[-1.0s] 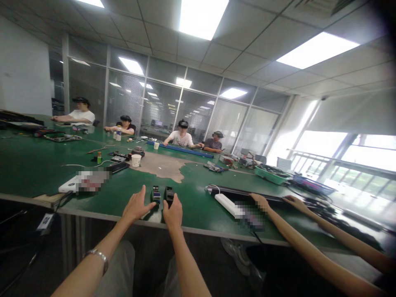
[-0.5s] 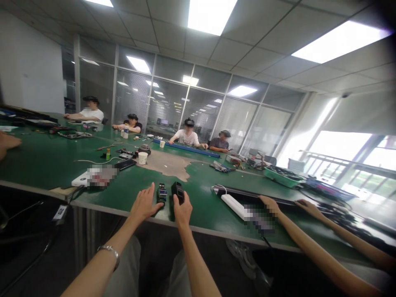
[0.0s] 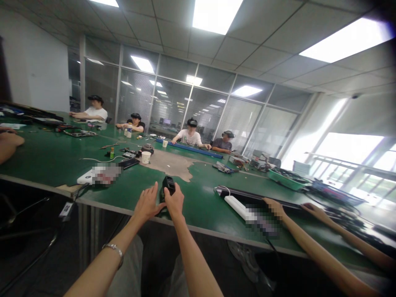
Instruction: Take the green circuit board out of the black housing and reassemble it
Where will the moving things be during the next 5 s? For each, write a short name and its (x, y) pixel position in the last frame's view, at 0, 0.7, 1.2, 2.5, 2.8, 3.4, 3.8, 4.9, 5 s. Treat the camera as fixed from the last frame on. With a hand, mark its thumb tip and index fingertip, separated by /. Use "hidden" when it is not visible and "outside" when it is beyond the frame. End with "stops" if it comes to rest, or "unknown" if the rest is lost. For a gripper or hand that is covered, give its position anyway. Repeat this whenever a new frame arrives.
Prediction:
black plastic housing: (168, 186) (165, 193) (175, 183) (170, 187) (167, 189) (166, 191) (166, 189) (178, 195) (180, 191)
right hand: (168, 188)/(174, 182) (162, 197)/(172, 188) (174, 185)/(182, 180) (168, 189)/(175, 183) (165, 190)/(169, 186) (162, 193)/(174, 186) (164, 191)/(172, 187) (178, 197)/(186, 192) (181, 192)/(187, 189)

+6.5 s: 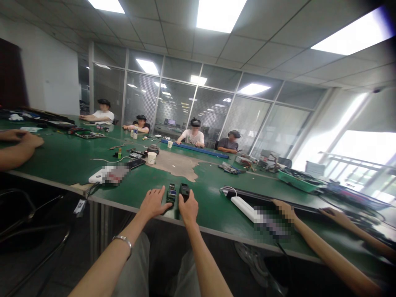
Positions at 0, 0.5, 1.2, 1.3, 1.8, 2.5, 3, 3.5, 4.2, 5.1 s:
black plastic housing: (184, 193) (183, 192) (171, 191) (171, 191) (173, 187) (182, 194) (178, 186) (171, 191) (181, 184) (178, 186)
left hand: (171, 203)/(166, 187) (171, 204)/(167, 195) (168, 201)/(166, 188) (166, 200)/(166, 188) (168, 203)/(165, 187) (170, 202)/(164, 185) (169, 201)/(164, 185) (166, 200)/(165, 184) (171, 203)/(168, 189) (170, 203)/(167, 191)
right hand: (183, 195)/(192, 189) (182, 193)/(189, 189) (168, 195)/(175, 190) (168, 197)/(176, 189) (170, 191)/(179, 185) (180, 201)/(189, 193) (178, 189)/(185, 184) (169, 196)/(174, 192) (179, 187)/(185, 182) (177, 188)/(184, 185)

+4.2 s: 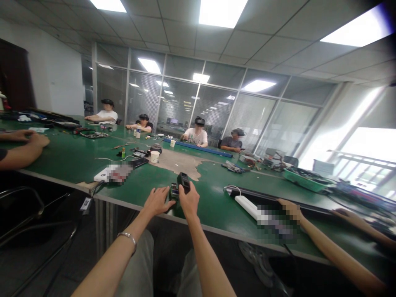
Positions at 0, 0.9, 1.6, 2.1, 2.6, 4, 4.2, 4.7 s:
black plastic housing: (184, 183) (181, 185) (173, 190) (186, 185) (187, 194) (172, 190) (180, 183) (189, 194)
left hand: (174, 202)/(171, 188) (173, 202)/(170, 190) (169, 199)/(167, 181) (174, 203)/(168, 184) (173, 202)/(169, 188) (169, 200)/(166, 180) (173, 201)/(168, 184) (173, 200)/(168, 187)
right hand: (183, 187)/(188, 182) (180, 187)/(187, 184) (171, 196)/(179, 189) (185, 187)/(191, 184) (185, 198)/(194, 191) (170, 190)/(175, 190) (179, 184)/(183, 182) (186, 198)/(195, 193)

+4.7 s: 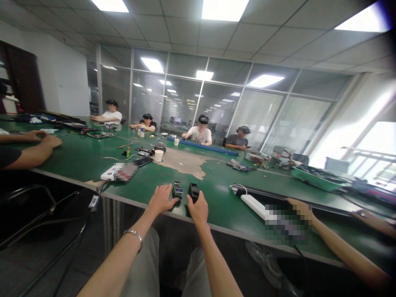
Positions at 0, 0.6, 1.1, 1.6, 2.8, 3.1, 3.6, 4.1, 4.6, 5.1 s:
black plastic housing: (194, 193) (181, 184) (178, 186) (177, 185) (195, 193) (194, 193) (185, 182) (178, 188) (181, 183) (192, 193)
left hand: (178, 199)/(173, 186) (175, 198)/(172, 180) (166, 191)/(167, 181) (168, 191)/(169, 181) (178, 199)/(177, 188) (177, 197)/(177, 189) (175, 197)/(174, 186) (174, 196)/(171, 180) (177, 199)/(171, 180) (178, 200)/(174, 188)
right hand: (191, 196)/(200, 191) (180, 185)/(184, 183) (176, 190)/(181, 188) (174, 188)/(180, 185) (193, 197)/(204, 192) (193, 198)/(201, 192) (184, 183)/(189, 181) (176, 193)/(181, 189) (180, 185)/(186, 181) (189, 195)/(199, 190)

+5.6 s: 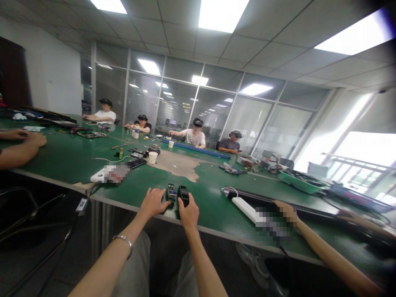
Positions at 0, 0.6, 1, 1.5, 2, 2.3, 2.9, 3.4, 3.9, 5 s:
black plastic housing: (183, 196) (174, 186) (171, 192) (171, 191) (185, 194) (184, 196) (175, 187) (170, 194) (178, 182) (176, 188)
left hand: (170, 202)/(167, 191) (169, 201)/(165, 185) (167, 200)/(165, 184) (168, 201)/(165, 184) (171, 203)/(166, 185) (171, 203)/(166, 185) (171, 203)/(165, 184) (166, 204)/(167, 183) (171, 203)/(166, 185) (172, 204)/(164, 182)
right hand: (182, 198)/(190, 193) (172, 188)/(179, 184) (168, 195)/(174, 191) (169, 192)/(176, 188) (184, 197)/(192, 192) (182, 200)/(192, 193) (174, 189)/(180, 185) (167, 199)/(176, 190) (177, 185)/(184, 180) (175, 190)/(181, 185)

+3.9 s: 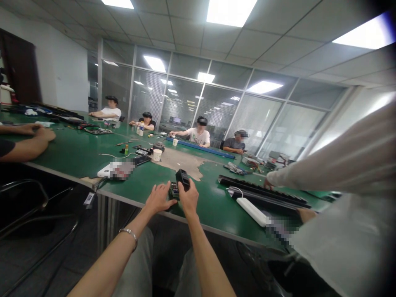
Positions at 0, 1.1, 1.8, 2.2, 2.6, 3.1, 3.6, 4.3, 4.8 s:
black plastic housing: (183, 180) (181, 185) (173, 190) (179, 183) (188, 194) (187, 194) (176, 184) (173, 189) (174, 190)
left hand: (176, 201)/(171, 182) (176, 201)/(169, 179) (169, 199)/(167, 178) (174, 201)/(169, 182) (176, 201)/(171, 185) (166, 193)/(166, 178) (165, 193)/(165, 183) (166, 195)/(166, 182) (166, 197)/(167, 180)
right hand: (181, 183)/(189, 179) (180, 188)/(185, 183) (171, 195)/(178, 187) (179, 186)/(187, 180) (186, 198)/(195, 191) (187, 195)/(194, 190) (175, 187)/(180, 183) (172, 194)/(177, 193) (172, 191)/(178, 185)

